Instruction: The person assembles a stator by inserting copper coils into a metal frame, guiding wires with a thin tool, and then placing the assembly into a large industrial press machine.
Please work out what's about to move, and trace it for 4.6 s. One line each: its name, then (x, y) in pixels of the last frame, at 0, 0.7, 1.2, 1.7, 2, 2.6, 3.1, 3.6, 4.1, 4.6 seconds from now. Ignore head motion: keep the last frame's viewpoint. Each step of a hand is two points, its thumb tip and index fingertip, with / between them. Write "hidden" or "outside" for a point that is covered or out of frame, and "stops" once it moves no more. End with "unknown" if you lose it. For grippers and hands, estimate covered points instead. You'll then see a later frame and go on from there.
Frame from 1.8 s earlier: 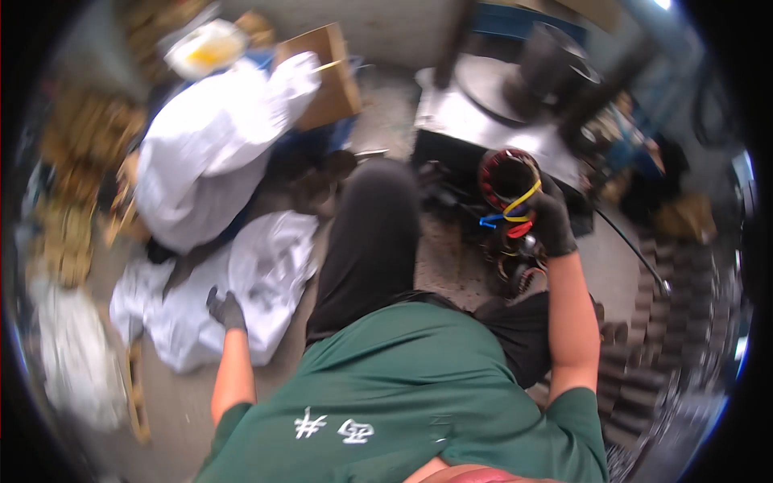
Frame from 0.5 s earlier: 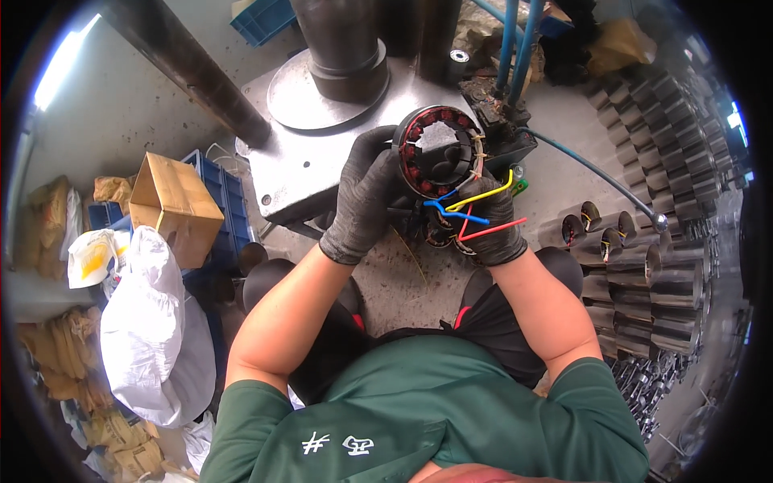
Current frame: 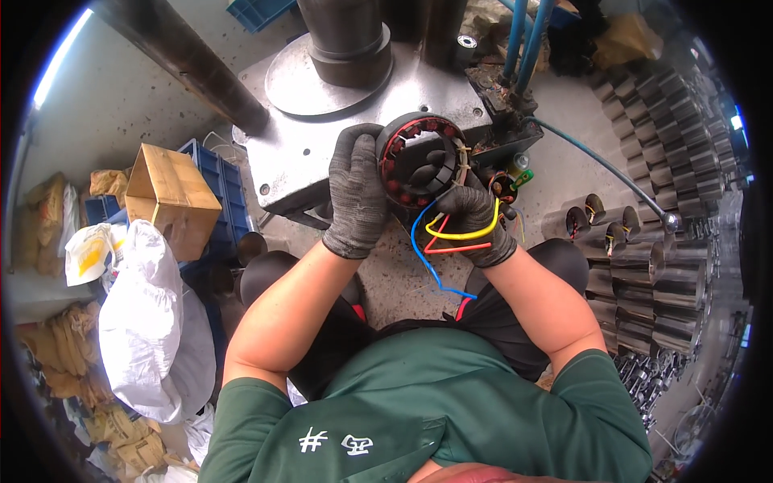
stator ring with copper coils and colored wires: (422, 161) (420, 156) (433, 155) (443, 171) (406, 141) (418, 159) (406, 158) (353, 121) (353, 124) (369, 119)
left hand: (365, 135)/(381, 133) (365, 140)/(384, 136) (388, 154)/(387, 125) (409, 175)/(428, 124) (390, 170)/(388, 134) (410, 192)/(400, 161) (396, 190)/(391, 159) (352, 137)/(336, 118) (351, 147)/(331, 101) (358, 144)/(339, 101)
right hand: (444, 195)/(431, 152) (461, 164)/(437, 140) (481, 153)/(437, 142) (476, 139)/(436, 140) (468, 143)/(439, 148) (414, 171)/(430, 137) (410, 169)/(420, 140) (498, 175)/(502, 173) (485, 190)/(488, 178) (501, 176)/(500, 162)

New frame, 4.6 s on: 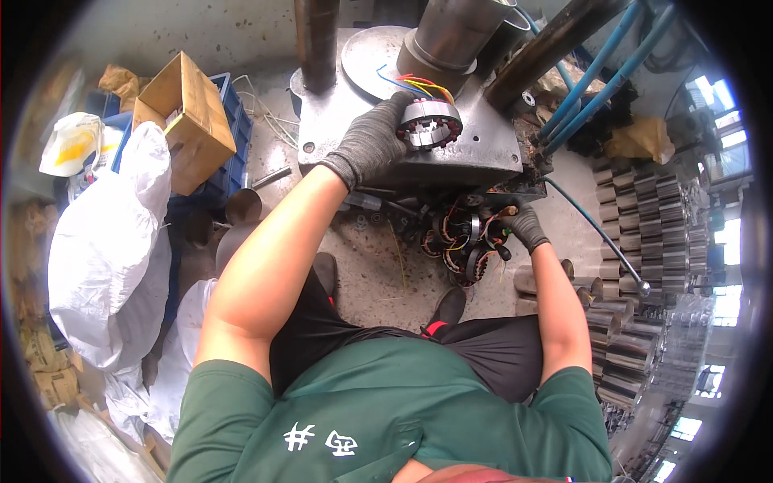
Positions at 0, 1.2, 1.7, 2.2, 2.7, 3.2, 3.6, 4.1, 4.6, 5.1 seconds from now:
stator ring with copper coils and colored wires: (430, 126) (429, 121) (428, 122) (421, 118) (417, 113) (457, 150) (476, 160) (474, 156) (470, 145) (471, 142)
thin tool with orange handle: hidden (471, 171) (462, 160) (519, 190) hidden hidden hidden hidden hidden hidden
left hand: (412, 143)/(409, 98) (427, 146)/(411, 92) (425, 145)/(417, 92) (419, 144)/(409, 96) (408, 139)/(406, 95) (443, 176)/(444, 131) (463, 188)/(467, 137) (462, 170)/(466, 131) (419, 114)/(457, 144) (425, 117)/(460, 136)
right hand: (500, 218)/(502, 206) (462, 185)/(464, 156) (459, 172)/(457, 149) (519, 183)/(520, 182) (509, 200)/(515, 195) (485, 203)/(504, 155) (500, 199)/(510, 146) (501, 191)/(509, 141) (503, 173)/(505, 131) (503, 170)/(508, 130)

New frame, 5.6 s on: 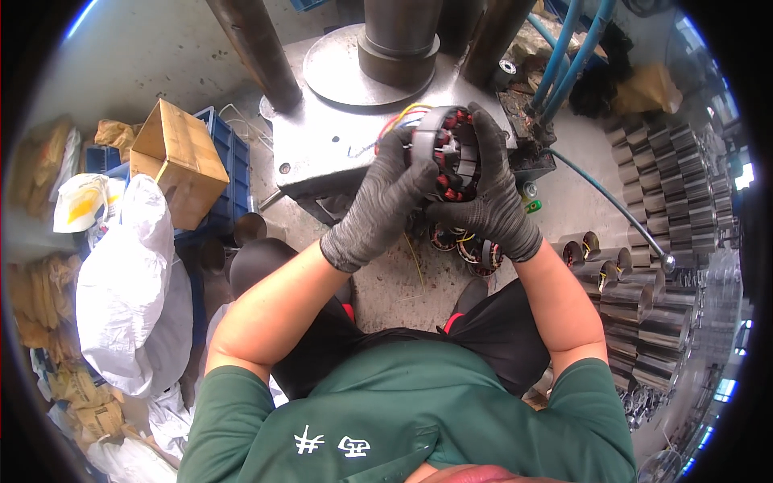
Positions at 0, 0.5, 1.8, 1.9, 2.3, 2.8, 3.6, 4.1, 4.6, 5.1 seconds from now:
stator ring with copper coils and colored wires: (443, 153) (469, 162) (479, 178) (484, 176) (488, 198) (468, 173) (475, 201) (473, 47) outside outside
left hand: (432, 159)/(434, 125) (420, 137)/(418, 114) (469, 204)/(460, 164) (476, 220)/(468, 164) (467, 226)/(479, 170) (443, 192)/(453, 156) (442, 205)/(469, 187) (448, 99)/(449, 48) outside outside
right hand: (429, 217)/(477, 108) (532, 138)/(454, 126) (469, 163)/(474, 136) (472, 168)/(478, 135) (477, 189)/(473, 136) (526, 152)/(509, 134) (491, 161)/(478, 168) (539, 122)/(512, 117) (510, 127)/(486, 131) (482, 144)/(462, 143)

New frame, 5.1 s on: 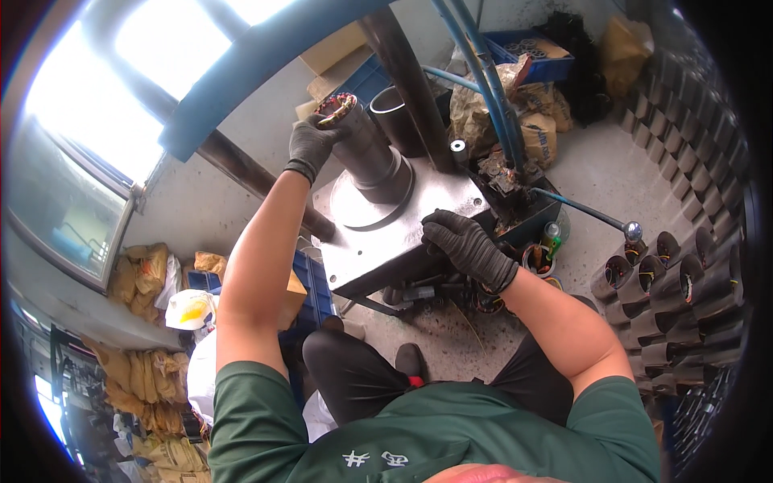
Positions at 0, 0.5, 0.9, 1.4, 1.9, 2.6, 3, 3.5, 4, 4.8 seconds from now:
shiny steel cylindrical sleeve: hidden hidden hidden (334, 360) (331, 358) (262, 312) (268, 146) (310, 88) (313, 87) (320, 87)
blue press lever with metal ball knob: (582, 208) (582, 208) (582, 208) (582, 208) (587, 196) (556, 158) (556, 159) (567, 158) (573, 166) (579, 171)
left hand: (346, 131)/(334, 122) (343, 129)/(334, 119) (298, 213)/(298, 203) (348, 392)/(345, 392) (344, 366)/(332, 363) (251, 331)/(257, 334) (237, 177)/(241, 180) (278, 75)/(274, 87) (289, 63)/(281, 81) (321, 65)/(304, 70)
right hand: (425, 227)/(422, 229) (419, 252)/(419, 243) (445, 271)/(441, 257) (494, 244)/(480, 236) (640, 190)/(635, 169) (591, 88)/(594, 83) (589, 92)/(591, 86) (591, 91)/(592, 87) (591, 93)/(590, 90) (595, 111)/(594, 101)

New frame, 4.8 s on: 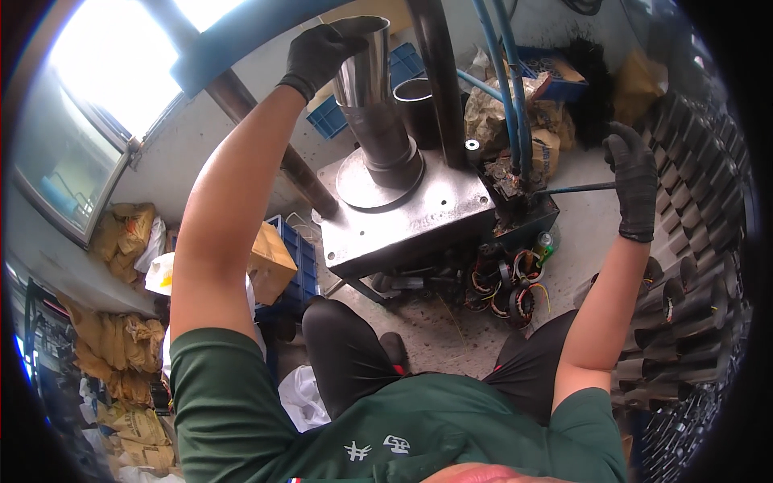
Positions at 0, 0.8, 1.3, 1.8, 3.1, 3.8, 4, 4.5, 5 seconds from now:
shiny steel cylindrical sleeve: (361, 63) (354, 63) (357, 64) (354, 78) stops
blue press lever with metal ball knob: (586, 187) (589, 189) (590, 192) (574, 220) (574, 235) (573, 226) (584, 187) (576, 230) (574, 235)
left hand: (366, 42)/(346, 44) (347, 40)/(327, 53) (351, 37)/(330, 51) (371, 110)/(344, 98) (402, 175)/(378, 153) stops
right hand: (612, 136)/(611, 127) (613, 139)/(611, 132) (608, 147)/(606, 139) (602, 267)/(594, 257) (600, 286)/(610, 291) (607, 266)/(604, 258) (620, 143)/(612, 134) (607, 279)/(601, 269) (594, 291)/(601, 291)

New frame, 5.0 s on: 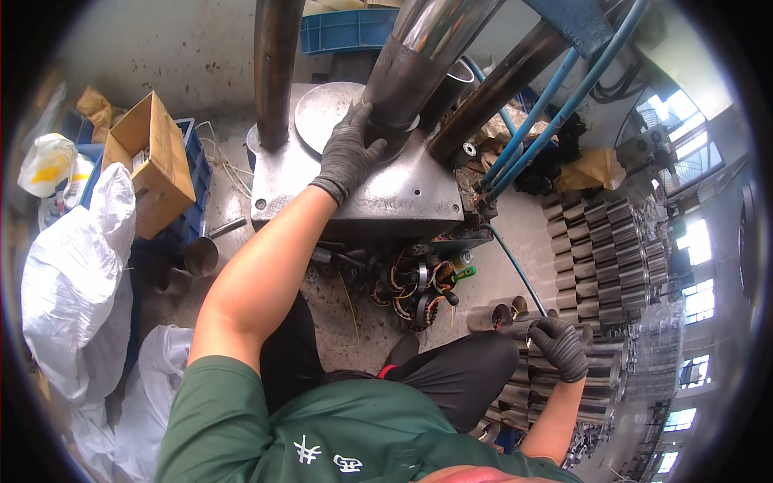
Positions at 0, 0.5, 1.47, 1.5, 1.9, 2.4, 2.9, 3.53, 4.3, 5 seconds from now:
blue press lever with metal ball knob: (521, 275) (521, 275) (524, 277) (523, 277) (526, 270) (525, 271) (525, 273) (530, 268) (557, 213) (559, 211)
left hand: (382, 142)/(369, 104) (380, 142)/(368, 104) (381, 143)/(368, 104) (381, 142)/(369, 104) (378, 141)/(368, 103) (378, 141)/(368, 102) (380, 141)/(368, 102) (380, 141)/(368, 103) (326, 174)/(320, 164) (404, 194)/(410, 169)
right hand: (532, 333)/(535, 334) (532, 329)/(537, 335) (536, 328)/(540, 332) (537, 327)/(539, 331) (545, 323)/(540, 315) (544, 329)/(538, 319) (543, 330)/(536, 324) (563, 304)/(558, 294) (612, 168)/(613, 158) (598, 160)/(608, 164)

